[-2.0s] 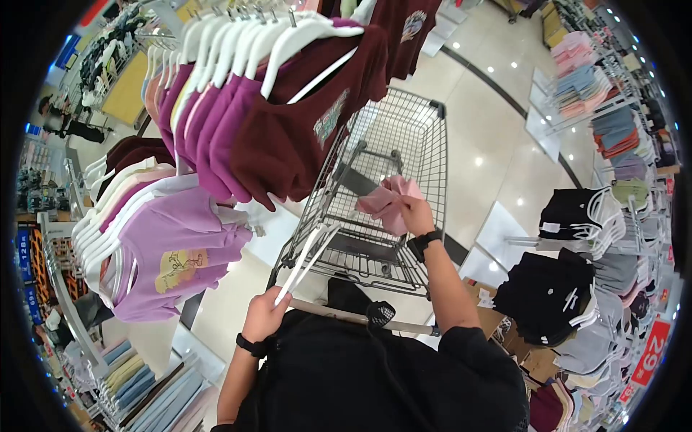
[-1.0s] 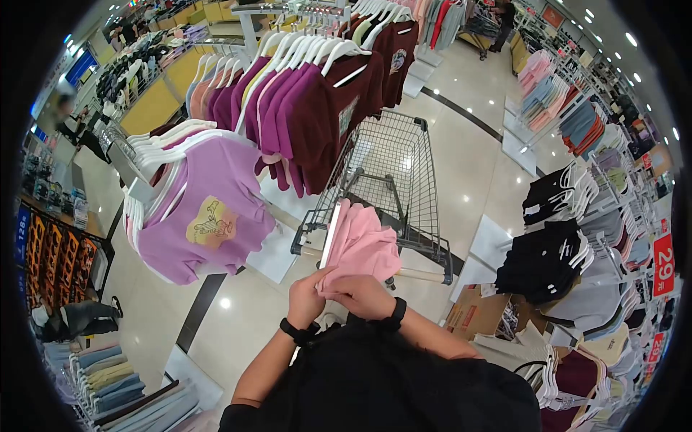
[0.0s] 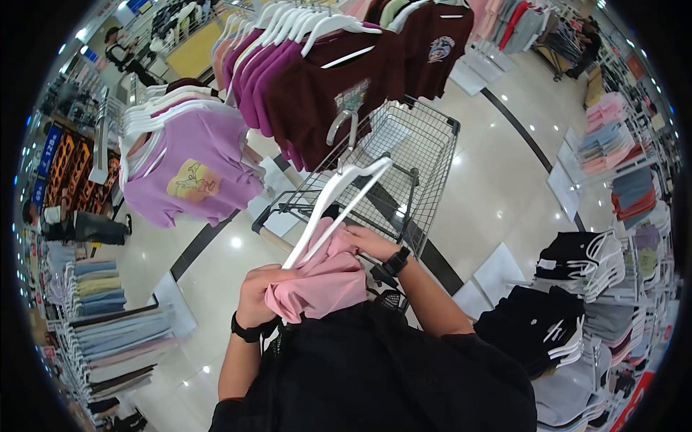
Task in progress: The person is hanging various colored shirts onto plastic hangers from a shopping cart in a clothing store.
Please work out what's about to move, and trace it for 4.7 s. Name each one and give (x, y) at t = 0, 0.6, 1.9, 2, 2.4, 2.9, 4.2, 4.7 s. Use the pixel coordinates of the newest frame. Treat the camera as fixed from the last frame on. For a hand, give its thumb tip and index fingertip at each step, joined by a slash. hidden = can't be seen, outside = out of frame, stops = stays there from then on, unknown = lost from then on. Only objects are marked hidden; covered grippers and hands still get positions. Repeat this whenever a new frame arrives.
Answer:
pink T-shirt: (321, 276) (324, 239) (205, 351) (221, 336) (214, 336) (226, 342) (236, 359) (223, 355)
white plastic hanger: (336, 203) (278, 203) (184, 280) (179, 283) (162, 288) (185, 300) (233, 341) (221, 302)
left hand: (298, 296)/(297, 274) (266, 278)/(269, 264) (192, 340)/(189, 329) (189, 343)/(185, 332) (172, 340)/(169, 331) (185, 349)/(184, 343) (203, 374)/(205, 371) (181, 350)/(181, 344)
right hand: (343, 228)/(335, 235) (391, 206)/(381, 209) (267, 341)/(272, 322) (256, 345)/(261, 327) (271, 318)/(272, 320) (287, 327)/(287, 316) (270, 327)/(276, 312) (270, 330)/(278, 328)

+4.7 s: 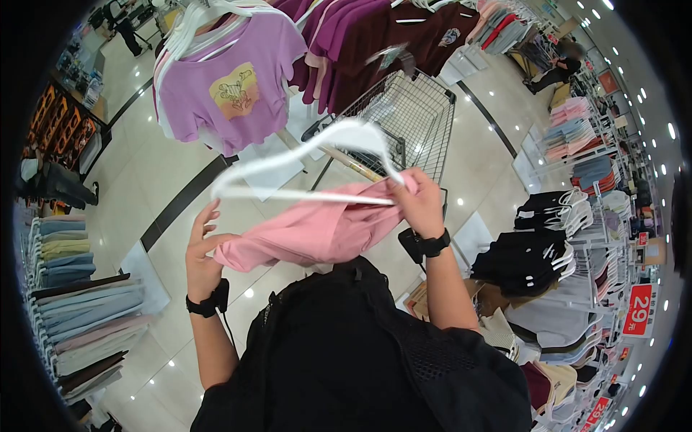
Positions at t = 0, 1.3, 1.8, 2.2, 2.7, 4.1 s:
pink T-shirt: (316, 230) (334, 225) (294, 217) (309, 225) (312, 225) (318, 214)
white plastic hanger: (319, 162) (335, 186) (306, 196) (315, 222) (310, 200) (320, 189)
left hand: (234, 244)/(236, 234) (255, 190)/(266, 186) (229, 185)/(234, 193) (285, 199)/(290, 198) (267, 223)/(255, 220) (286, 219)/(282, 213)
right hand: (389, 180)/(393, 181) (409, 204)/(416, 209) (370, 215)/(381, 216) (346, 231)/(352, 226) (367, 204)/(367, 205) (354, 208)/(365, 202)

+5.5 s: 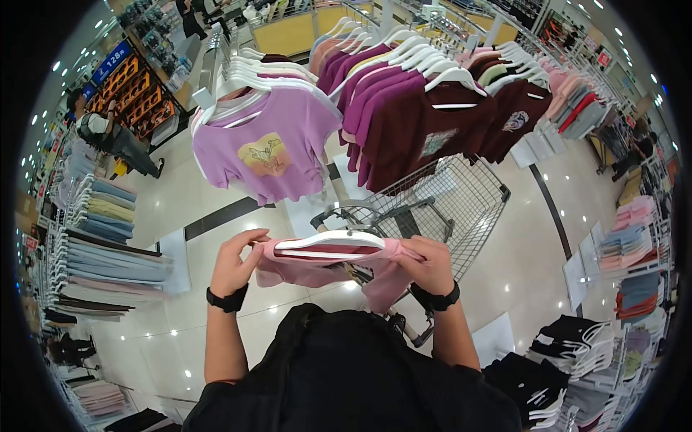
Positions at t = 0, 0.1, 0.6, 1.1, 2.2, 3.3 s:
pink T-shirt: (335, 268) (333, 260) (251, 191) (224, 142) (217, 146) (217, 146)
white plastic hanger: (333, 241) (332, 229) (240, 150) (220, 132) (212, 106) (212, 106)
left hand: (267, 250)/(268, 240) (257, 244)/(257, 234) (212, 187)/(208, 180) (198, 154)/(194, 149) (216, 118)/(203, 86) (213, 110)/(211, 95)
right hand: (395, 257)/(396, 244) (396, 248)/(395, 234) (295, 160)/(296, 146) (287, 132)/(290, 122) (256, 100)/(262, 75) (245, 90)/(246, 91)

